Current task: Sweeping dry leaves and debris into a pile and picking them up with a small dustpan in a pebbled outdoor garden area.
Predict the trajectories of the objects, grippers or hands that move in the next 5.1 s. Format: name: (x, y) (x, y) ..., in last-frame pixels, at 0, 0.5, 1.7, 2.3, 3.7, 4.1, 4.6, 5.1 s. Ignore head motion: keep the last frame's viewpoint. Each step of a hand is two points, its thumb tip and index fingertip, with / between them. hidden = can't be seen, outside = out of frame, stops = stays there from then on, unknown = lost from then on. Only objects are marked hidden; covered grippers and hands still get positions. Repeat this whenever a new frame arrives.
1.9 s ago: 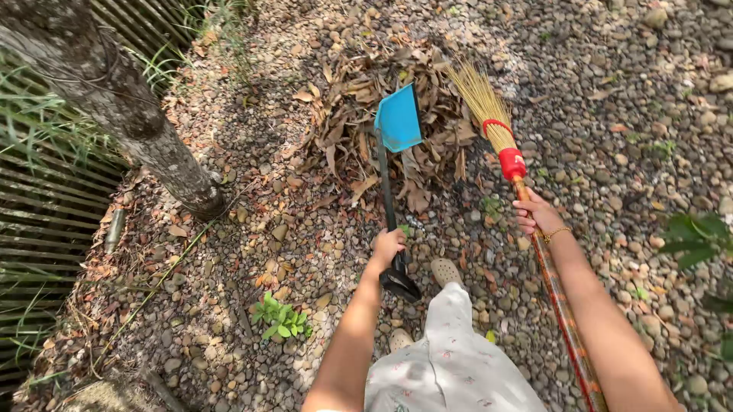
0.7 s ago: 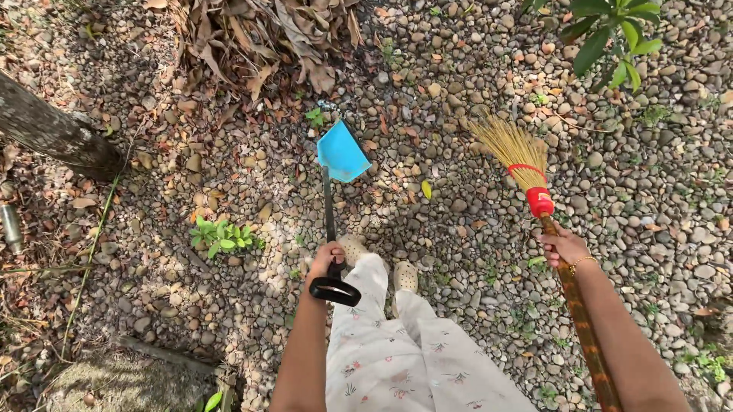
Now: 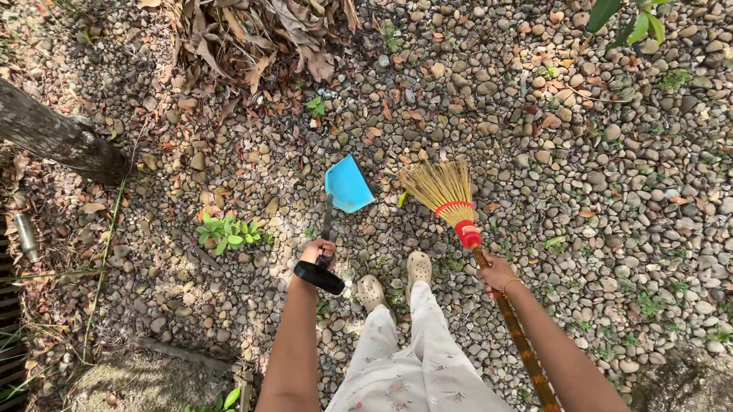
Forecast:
blue dustpan with long black handle: (346, 189) (345, 194) (341, 191) (329, 191) (334, 184) (342, 166) (345, 161) (352, 163)
straw broom with red collar: (468, 233) (553, 254) (585, 147) (537, 197) (588, 138) (636, 142) (595, 150) (661, 140)
left hand: (332, 239)/(326, 242) (317, 212)/(324, 221) (250, 201)/(240, 194) (244, 199)/(225, 192) (250, 188)/(238, 188) (242, 202)/(226, 198) stops
right hand: (477, 276)/(477, 252) (546, 297)/(558, 276) (583, 201)/(587, 186) (544, 257)/(547, 239) (590, 199)/(604, 175) (634, 198)/(637, 186) (617, 230)/(621, 209) (660, 198)/(669, 176)

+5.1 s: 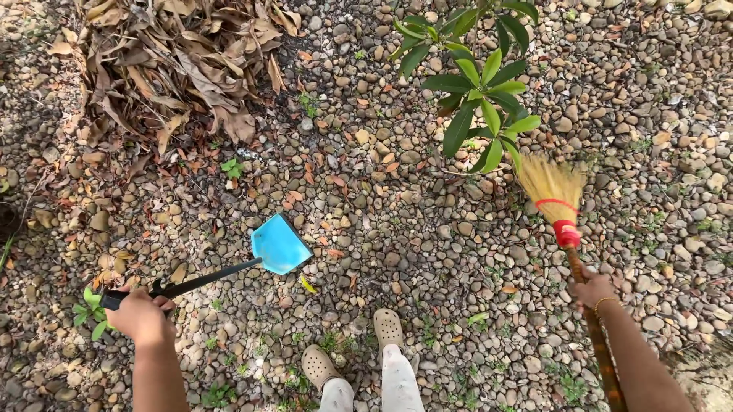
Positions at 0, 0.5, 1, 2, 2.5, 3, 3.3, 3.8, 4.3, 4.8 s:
blue dustpan with long black handle: (277, 246) (274, 242) (272, 245) (264, 247) (260, 247) (254, 251) (249, 255) (253, 254) (255, 255) (253, 248)
straw broom with red collar: (566, 233) (553, 243) (497, 243) (494, 228) (453, 224) (496, 216) (463, 225) (506, 235) (488, 265) (517, 178)
left hand: (143, 290)/(125, 285) (140, 289)/(121, 285) (142, 291)/(122, 286) (150, 284)/(131, 286) (150, 287)/(135, 289) (155, 286)/(138, 285) (158, 281)/(143, 280) (160, 273)/(147, 272) (160, 275)/(145, 273) (156, 279)/(142, 275)
right hand: (568, 289)/(575, 266) (560, 321)/(569, 293) (521, 314)/(526, 283) (522, 303)/(526, 273) (477, 286)/(475, 261) (519, 284)/(514, 259) (485, 288)/(486, 267) (530, 316)/(533, 284) (522, 339)/(525, 308) (533, 233)/(537, 210)

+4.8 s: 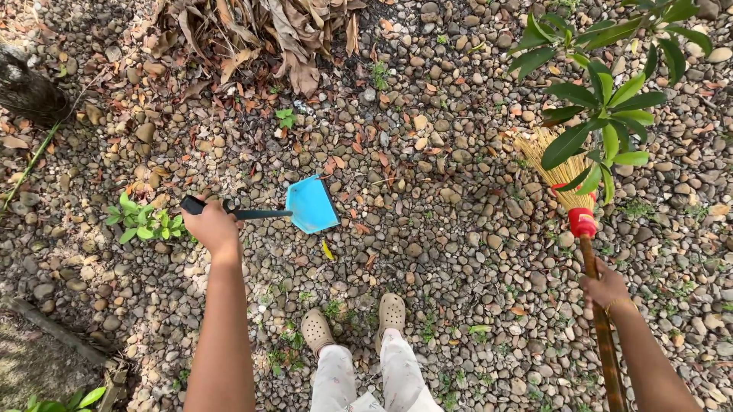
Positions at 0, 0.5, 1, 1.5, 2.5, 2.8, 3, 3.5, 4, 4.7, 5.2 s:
blue dustpan with long black handle: (308, 206) (305, 209) (302, 207) (300, 210) (301, 209) (298, 208) (296, 206) (289, 208) (282, 214) stops
straw broom with red collar: (582, 222) (508, 245) (494, 211) (560, 251) (530, 204) (459, 231) (479, 236) (449, 211) (454, 198) (435, 213) (395, 184)
small bunch of dry brown leaves: hidden hidden (378, 161) (378, 161) (378, 161) (372, 162) (354, 162) (245, 231) stops
left hand: (216, 206)/(204, 198) (216, 206)/(203, 197) (219, 205)/(206, 200) (224, 197)/(212, 193) (225, 199)/(216, 196) (224, 198)/(216, 195) (223, 196)/(214, 192) (224, 197)/(216, 195) (232, 191)/(225, 187) (222, 196)/(213, 193) (223, 194)/(215, 192)
right hand: (580, 282)/(590, 260) (532, 327)/(541, 295) (509, 269)/(512, 242) (569, 327)/(582, 297) (535, 270)/(540, 242) (483, 300)/(483, 265) (503, 314)/(504, 279) (477, 270)/(475, 240) (482, 268)/(482, 233) (476, 283)/(472, 248) (426, 229)/(421, 205)

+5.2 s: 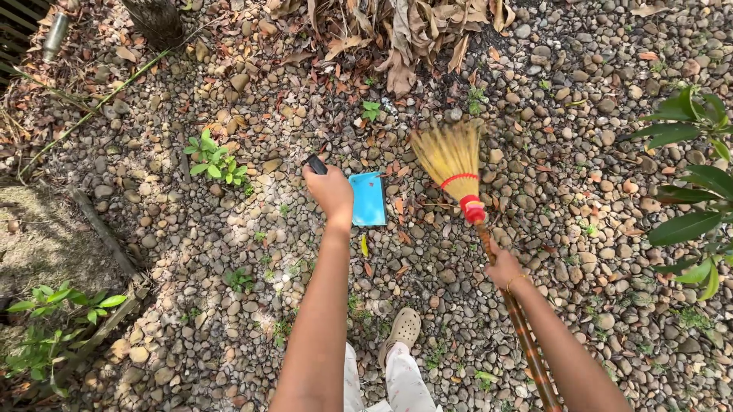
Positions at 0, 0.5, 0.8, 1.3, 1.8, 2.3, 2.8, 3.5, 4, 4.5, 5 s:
blue dustpan with long black handle: (365, 199) (366, 201) (367, 203) (366, 205) (369, 207) (371, 206) (369, 203) (378, 203) (379, 203) (381, 206) (397, 206)
straw broom with red collar: (473, 209) (517, 254) (519, 265) (500, 245) (467, 253) (520, 232) (476, 281) (516, 295) (581, 307) (515, 305) (634, 383)
left hand: (327, 164)/(319, 160) (328, 164)/(321, 161) (332, 166)/(324, 161) (330, 168)/(324, 162) (330, 172)/(325, 166) (329, 174)/(324, 168) (335, 168)/(327, 162) (335, 169)/(331, 163) (324, 161)/(319, 156) (335, 161)/(331, 156) (335, 154)/(332, 147)
right hand: (490, 264)/(492, 239) (540, 340)/(543, 302) (531, 339)/(539, 304) (517, 329)/(523, 291) (490, 322)/(492, 286) (526, 299)/(533, 268) (500, 367)/(507, 331) (516, 370)/(523, 341) (571, 382)/(586, 355) (512, 384)/(527, 356) outside

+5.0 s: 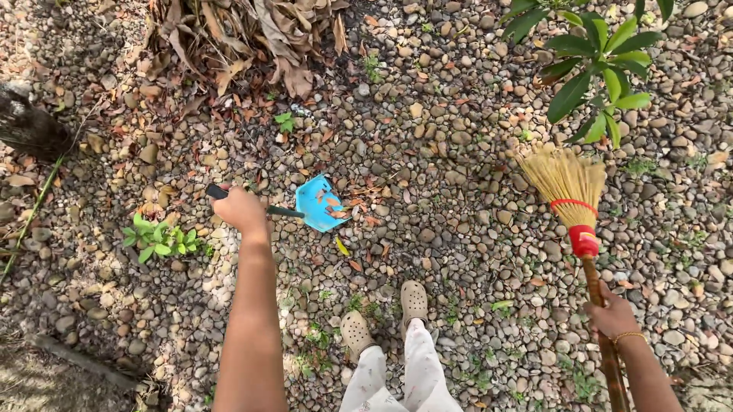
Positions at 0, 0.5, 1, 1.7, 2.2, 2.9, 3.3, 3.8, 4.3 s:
blue dustpan with long black handle: (318, 204) (317, 204) (313, 203) (299, 204) (297, 206) (300, 205) stops
straw broom with red collar: (583, 240) (507, 251) (513, 229) (466, 189) (429, 238) (432, 246) (420, 244) (415, 237) (435, 212)
small bunch of dry brown leaves: (336, 207) (336, 207) (336, 207) (336, 207) (336, 207) (336, 207) (315, 203) (299, 208) (299, 208)
left hand: (232, 188)/(226, 183) (242, 191)/(236, 186) (245, 185)/(242, 185) (240, 196)/(234, 192) (240, 194)/(233, 189) (248, 188)/(245, 186) (254, 183)/(251, 183) stops
right hand: (585, 308)/(599, 285) (523, 323)/(531, 292) (526, 291)/(528, 267) (493, 255)/(495, 229) (465, 299)/(460, 267) (467, 315)/(460, 280) (461, 316)/(454, 278) (450, 298)/(445, 282) (467, 280)/(465, 249)

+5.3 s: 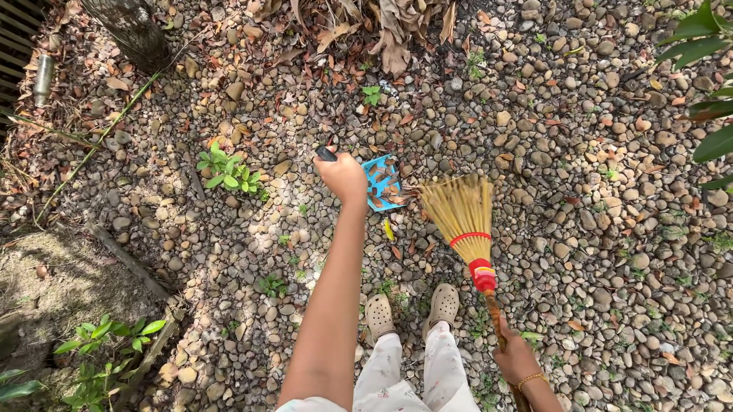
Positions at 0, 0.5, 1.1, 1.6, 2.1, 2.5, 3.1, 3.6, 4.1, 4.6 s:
straw broom with red collar: (483, 275) (493, 261) (480, 266) (479, 277) (476, 221) (488, 246) (479, 256) (503, 242) (502, 258) (487, 240)
right hand: (496, 353)/(503, 322) (510, 344)/(512, 309) (503, 355)/(505, 315) (507, 363)/(507, 323) (496, 287)/(498, 255) (514, 327)/(516, 290) (503, 329)/(503, 293) (517, 314)/(522, 280) (523, 346)/(528, 306) (511, 309)/(509, 275)

